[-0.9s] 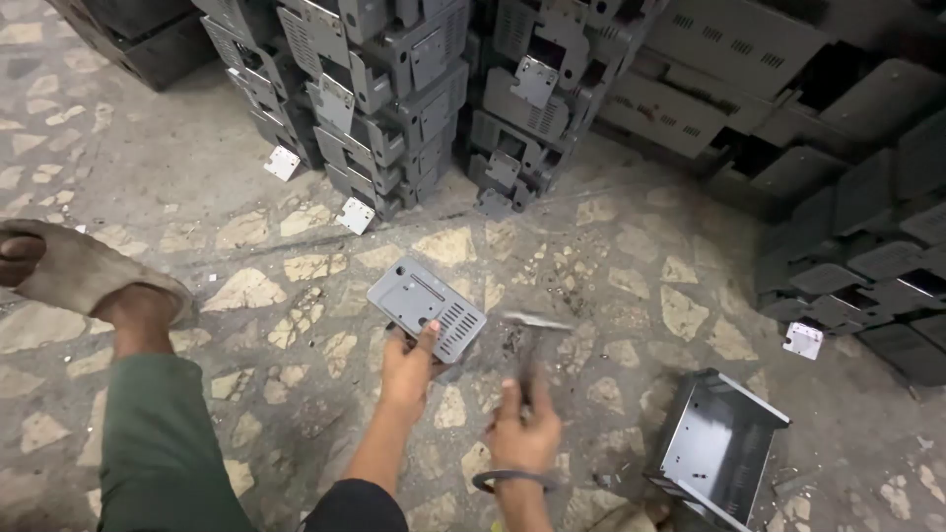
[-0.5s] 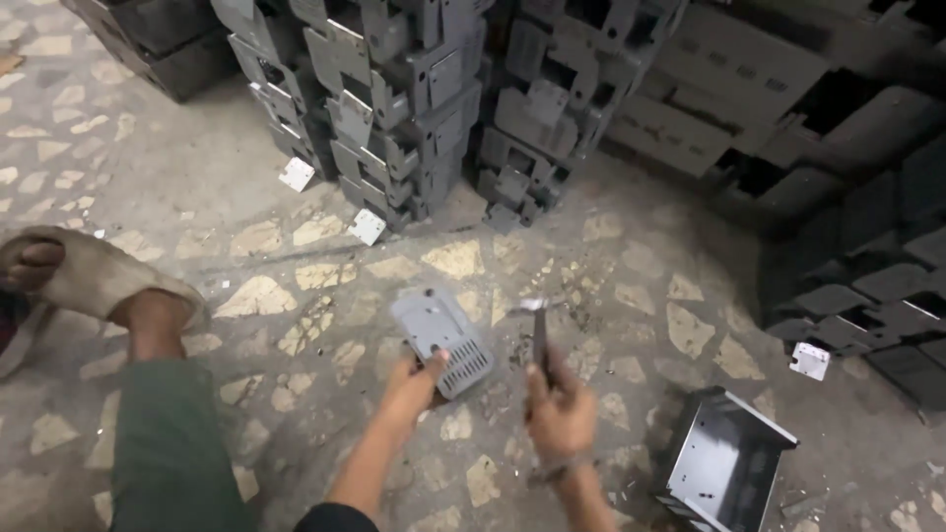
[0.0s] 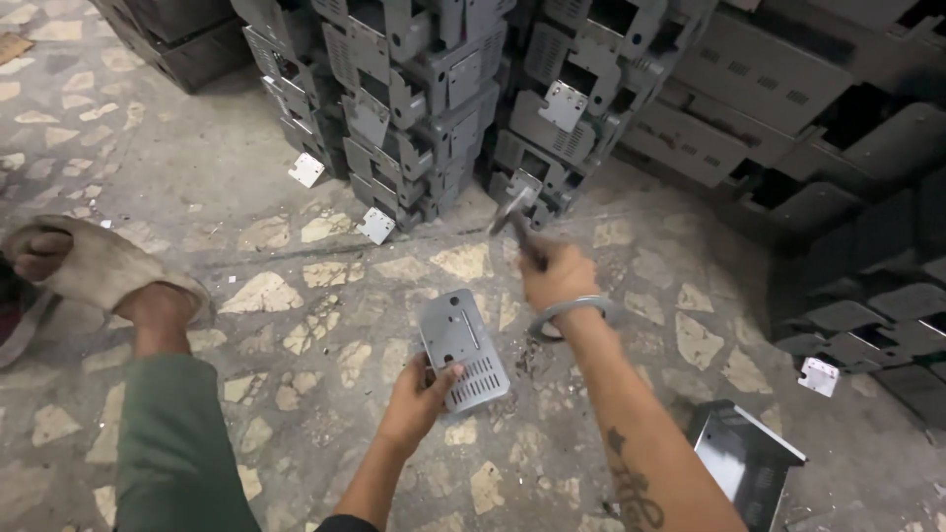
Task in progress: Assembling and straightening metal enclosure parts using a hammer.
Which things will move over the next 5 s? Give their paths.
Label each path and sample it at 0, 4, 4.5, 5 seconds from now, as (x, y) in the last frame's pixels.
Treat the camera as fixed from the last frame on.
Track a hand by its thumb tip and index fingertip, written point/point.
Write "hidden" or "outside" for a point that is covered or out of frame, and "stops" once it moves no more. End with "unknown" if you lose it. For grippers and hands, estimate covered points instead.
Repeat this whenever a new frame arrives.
gray vented metal enclosure half: (746, 463) (921, 424) (851, 438) (556, 380)
left hand: (456, 368)/(450, 359) (757, 526)/(761, 491) (714, 503)/(698, 463) (517, 358)/(503, 366)

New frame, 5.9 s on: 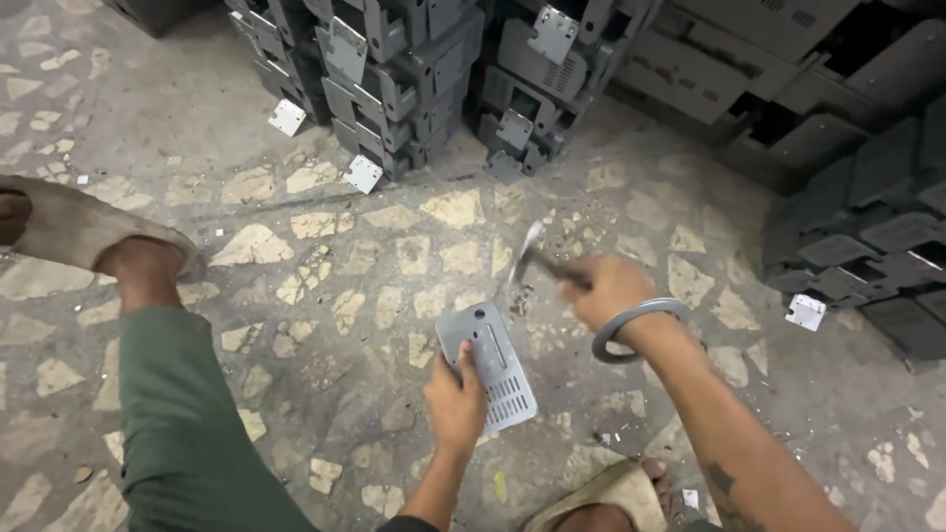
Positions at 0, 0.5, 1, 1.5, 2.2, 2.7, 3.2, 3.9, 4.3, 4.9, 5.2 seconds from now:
small cross-peen hammer: (548, 266) (543, 277) (550, 270) (537, 228) (553, 261) (635, 357) (573, 368) (593, 346) (599, 376) (594, 374) (609, 373)
gray vented metal enclosure half: (486, 365) (488, 364) (489, 366) (487, 362) (484, 350) (476, 328) (456, 327) (464, 322) (462, 322) (460, 329) (477, 346)
left hand: (467, 345)/(457, 353) (468, 344)/(461, 360) (466, 344)/(460, 353) (465, 342)/(457, 354) (457, 339)/(455, 356) (447, 327)/(444, 343) (168, 200)/(129, 189) (192, 212)/(147, 177) (182, 216)/(136, 175) (501, 383)/(499, 367) (486, 325)/(479, 333)
right hand: (558, 297)/(552, 277) (560, 295)/(567, 269) (552, 306)/(555, 288) (548, 264)/(555, 240) (555, 312)/(560, 284) (618, 400)/(634, 378) (581, 409)/(596, 381) (603, 380)/(619, 353) (579, 421)/(601, 397) (581, 413)/(596, 391) (598, 408)/(608, 385)

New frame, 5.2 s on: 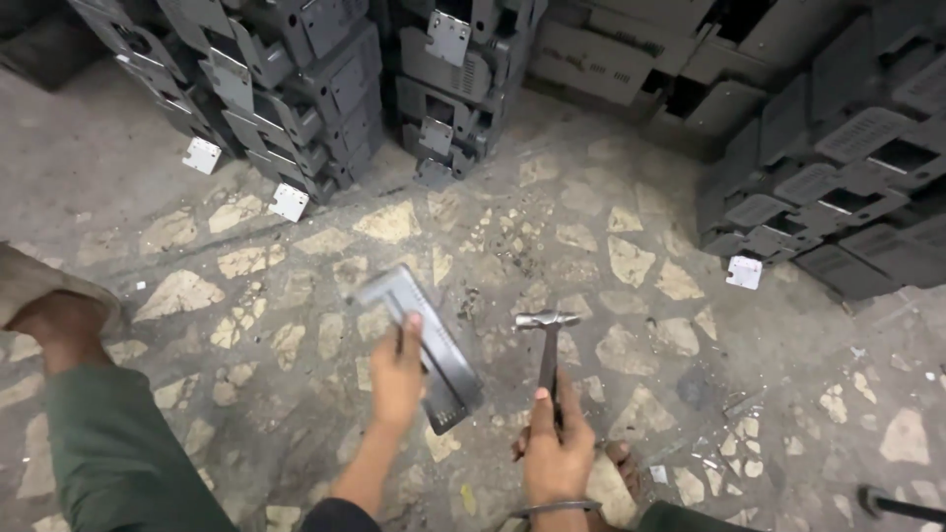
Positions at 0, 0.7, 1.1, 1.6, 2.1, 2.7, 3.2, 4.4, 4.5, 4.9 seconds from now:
small cross-peen hammer: (548, 355) (469, 365) (500, 339) (494, 310) (496, 325) (477, 337) (518, 337) (486, 336) (462, 355) (473, 288)
gray vented metal enclosure half: (421, 347) (380, 350) (371, 345) (372, 340) (371, 345) (370, 350) (366, 348) (357, 350) (354, 352) (406, 348)
left hand: (426, 325)/(423, 334) (321, 354)/(357, 337) (393, 348)/(376, 334) (395, 348)/(379, 335) (393, 349)/(381, 340) (391, 355)/(382, 345) (387, 352)/(378, 343) (380, 352)/(372, 344) (379, 351)/(372, 343) (388, 343)/(390, 340)
right hand: (539, 392)/(550, 366) (467, 413)/(476, 381) (482, 394)/(489, 382) (503, 348)/(527, 314) (487, 377)/(503, 335) (490, 380)/(495, 333) (485, 386)/(516, 351) (472, 393)/(499, 345) (471, 397)/(496, 351) (476, 330)/(494, 287)

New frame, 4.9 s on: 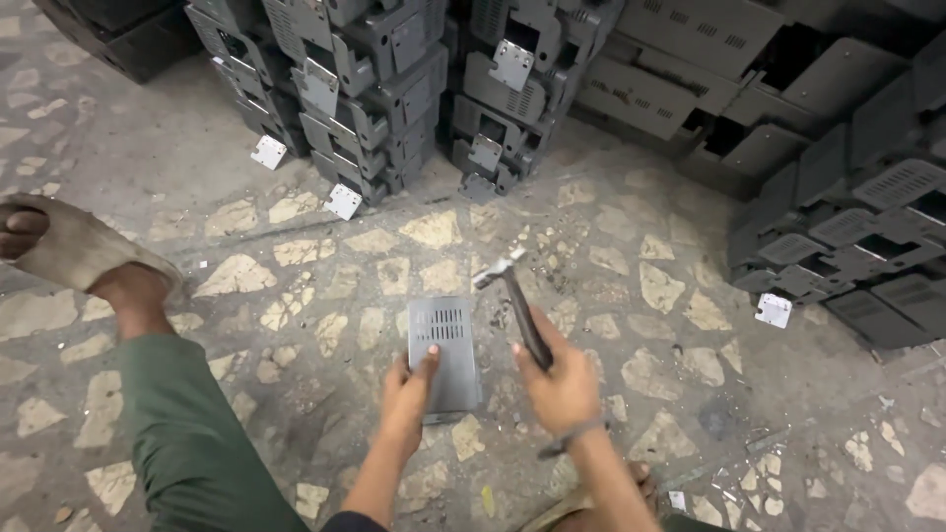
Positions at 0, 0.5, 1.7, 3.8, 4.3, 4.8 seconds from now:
small cross-peen hammer: (519, 304) (491, 281) (478, 280) hidden (825, 154) (801, 38)
gray vented metal enclosure half: (445, 356) (441, 351) (441, 349) outside (528, 62) outside
left hand: (431, 349)/(429, 347) (429, 344)/(431, 346) (428, 346)/(429, 346) outside outside outside
right hand: (520, 342)/(538, 305) (509, 290)/(504, 264) (477, 327)/(485, 294) unknown

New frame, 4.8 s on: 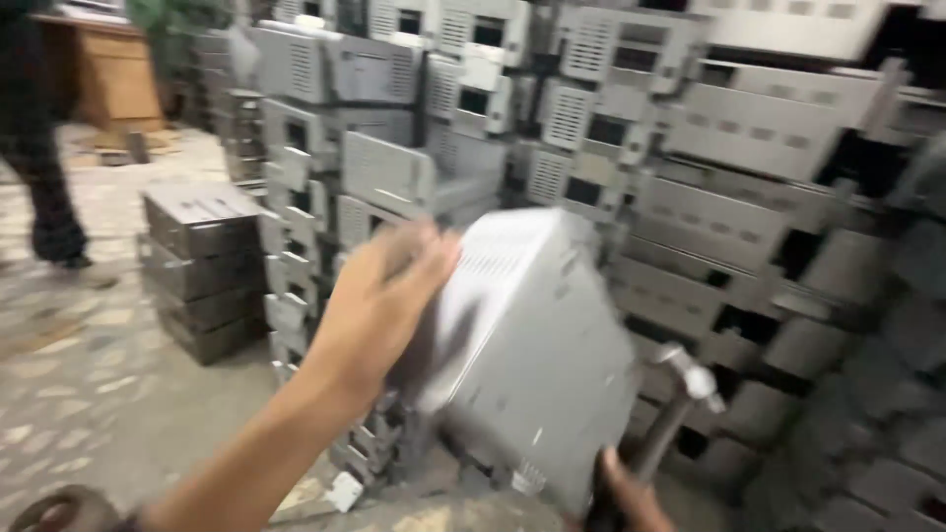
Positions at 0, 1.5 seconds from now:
small cross-peen hammer: (665, 421) outside
gray vented metal enclosure half: (525, 355) (449, 187)
left hand: (435, 238)/(443, 245) outside
right hand: (598, 424)/(577, 403) outside

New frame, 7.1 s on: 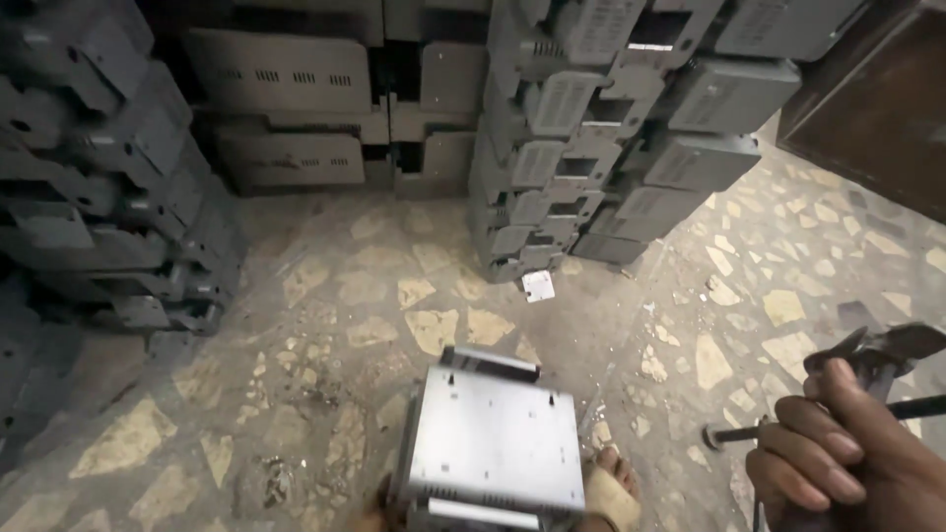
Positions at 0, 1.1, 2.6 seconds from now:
small cross-peen hammer: (865, 387) (803, 480) (791, 414)
bunch of nested metal enclosure parts: (492, 443) (499, 412) (472, 425)
left hand: (391, 521)/(391, 489) (491, 496)/(487, 465) (419, 528)/(401, 503)
right hand: (840, 366)/(835, 397) (801, 391)/(800, 419) (785, 371)/(769, 407)

